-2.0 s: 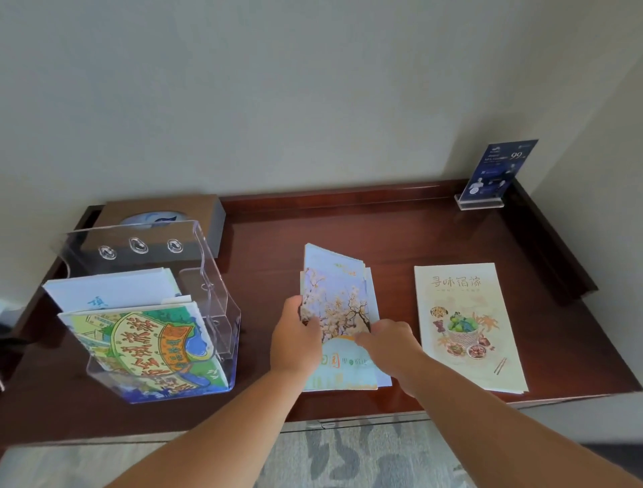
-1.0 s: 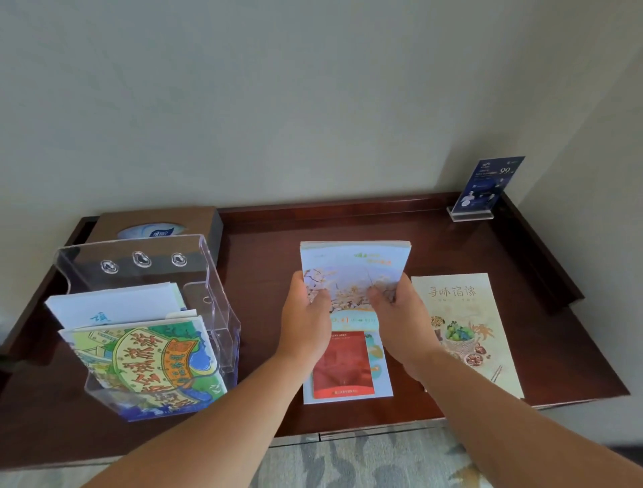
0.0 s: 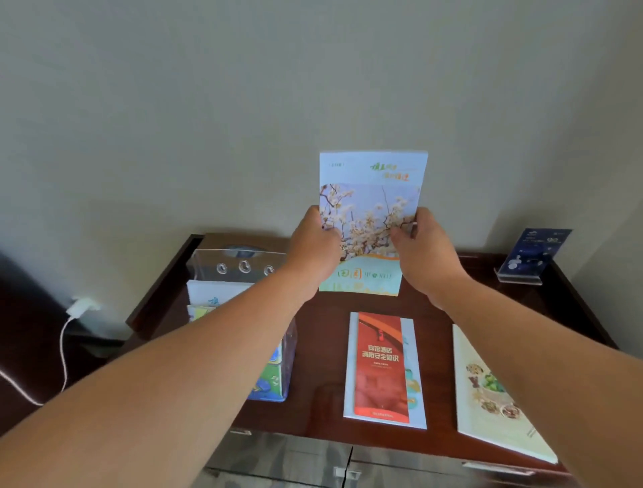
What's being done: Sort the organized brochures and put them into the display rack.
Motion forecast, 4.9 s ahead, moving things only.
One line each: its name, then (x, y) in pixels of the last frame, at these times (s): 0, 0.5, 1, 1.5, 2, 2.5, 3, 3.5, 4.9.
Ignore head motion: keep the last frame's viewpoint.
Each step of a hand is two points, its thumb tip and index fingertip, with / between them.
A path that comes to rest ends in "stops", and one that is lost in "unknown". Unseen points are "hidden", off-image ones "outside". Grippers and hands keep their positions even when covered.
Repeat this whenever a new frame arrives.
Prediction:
blossom-cover brochure stack: (367, 223) (240, 199) (218, 224) (224, 227) (232, 249) (238, 264) (237, 266) (237, 266) (231, 263)
left hand: (328, 229)/(331, 225) (199, 197)/(203, 189) (181, 219)/(185, 215) (187, 218)/(193, 210) (200, 255)/(208, 250) (206, 267)/(215, 266) (202, 269)/(213, 264) (198, 266)/(208, 266) (363, 354)/(360, 343)
right hand: (394, 224)/(395, 220) (283, 186)/(279, 186) (256, 212)/(252, 212) (262, 218)/(260, 218) (267, 238)/(265, 237) (276, 264)/(270, 260) (276, 266)/(270, 262) (274, 265)/(270, 262) (412, 354)/(415, 359)

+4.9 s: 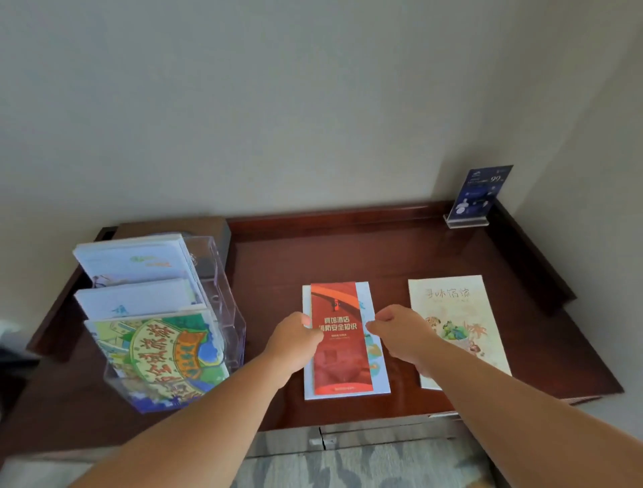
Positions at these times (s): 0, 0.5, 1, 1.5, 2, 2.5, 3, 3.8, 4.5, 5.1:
red fire safety brochure: (340, 336) (339, 342) (325, 297) (233, 303) (136, 305) (143, 330) (155, 349) (160, 360) (151, 354) (151, 354)
left hand: (317, 332)/(314, 320) (323, 336)/(331, 335) (302, 292)/(302, 287) (211, 289)/(202, 297) (89, 306)/(94, 308) (101, 338)/(102, 341) (114, 354)/(115, 364) (123, 355)/(122, 370) (112, 354)/(96, 354) (188, 369)/(179, 379)
right hand: (368, 322)/(373, 326) (360, 326)/(361, 334) (355, 283)/(348, 287) (274, 291)/(255, 288) (178, 305)/(173, 312) (185, 323)/(183, 332) (197, 339)/(199, 348) (203, 343)/(208, 355) (202, 336)/(220, 329) (261, 341)/(283, 325)

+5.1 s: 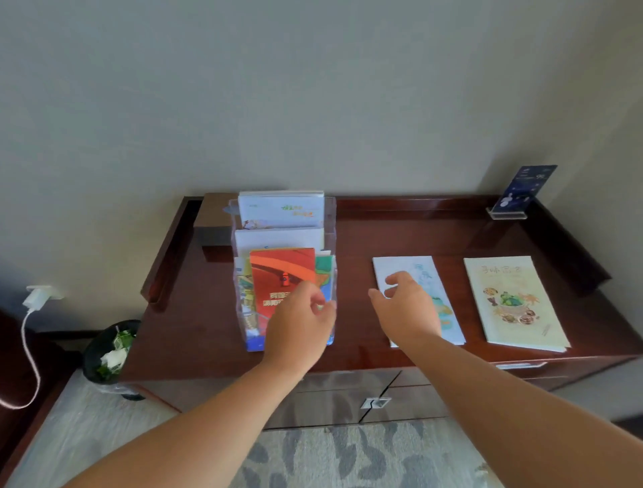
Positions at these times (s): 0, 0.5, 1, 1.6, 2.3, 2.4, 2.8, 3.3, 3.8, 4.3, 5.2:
light blue illustrated brochure: (427, 292) (427, 292) (423, 300) (493, 269) (511, 305) (511, 305) (498, 295) (451, 259) (420, 170) (323, 58) (285, 145)
left hand: (328, 299)/(323, 305) (396, 296)/(391, 297) (400, 288)/(405, 288) (467, 256)/(471, 255) (484, 290)/(476, 286) (484, 290)/(474, 289) (475, 281)/(477, 276) (425, 267)/(429, 245) (378, 172)/(380, 157) (273, 62)/(282, 36) (243, 150)/(251, 130)
right hand: (374, 286)/(386, 277) (441, 290)/(451, 287) (443, 297)/(440, 296) (517, 258)/(511, 259) (536, 298)/(535, 290) (527, 301)/(530, 299) (516, 292)/(513, 290) (475, 256)/(470, 251) (452, 160)/(448, 162) (370, 38)/(366, 43) (321, 132)/(320, 131)

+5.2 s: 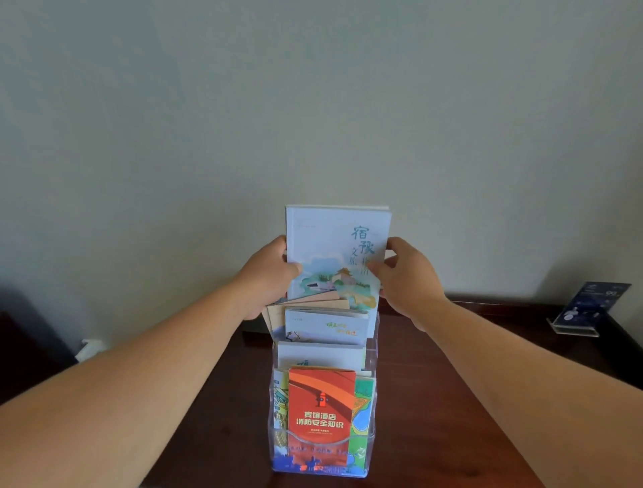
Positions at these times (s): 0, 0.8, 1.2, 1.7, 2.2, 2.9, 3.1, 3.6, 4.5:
light blue illustrated brochure: (336, 264) (334, 288) (334, 288) (332, 288) stops
left hand: (296, 265)/(306, 247) (291, 287)/(299, 279) (287, 283)/(297, 278) (288, 283)/(287, 273) (275, 303)/(290, 301) (291, 305)/(296, 295) (287, 307)/(291, 300) (290, 309)/(291, 295) (290, 305)/(284, 320)
right hand: (371, 255)/(369, 252) (368, 298)/(369, 291) (370, 292)/(365, 285) (364, 298)/(367, 276) (378, 314)/(377, 308) (370, 325)/(367, 302) (368, 330)/(367, 306) (358, 328)/(363, 302) (357, 322)/(356, 308)

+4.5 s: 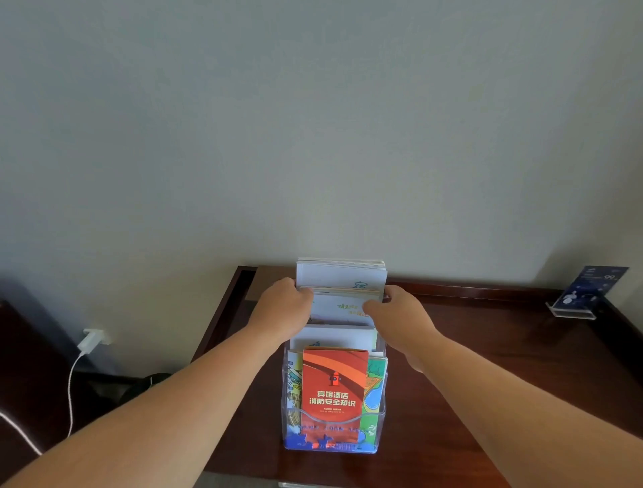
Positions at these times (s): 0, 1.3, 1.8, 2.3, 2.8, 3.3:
blossom-cover brochure stack: (341, 307) (365, 308) (452, 278) (458, 247) (454, 237) (453, 230)
red fire safety brochure: (334, 394) (362, 393) (467, 348) (471, 306) (462, 294) (459, 286)
light blue illustrated brochure: (342, 275) (369, 275) (454, 248) (461, 222) (457, 214) (456, 208)
clear acrylic display rack with brochures: (336, 369) (363, 368) (466, 327) (471, 288) (463, 277) (460, 270)
left hand: (303, 288)/(298, 303) (306, 344)/(327, 362) (404, 309)/(420, 325) (414, 275)/(430, 290) (412, 264)/(427, 279) (414, 255)/(427, 272)
right hand: (369, 304)/(366, 291) (423, 337)/(393, 359) (513, 298)/(483, 320) (509, 262)/(486, 282) (499, 254)/(476, 273) (492, 246)/(471, 268)

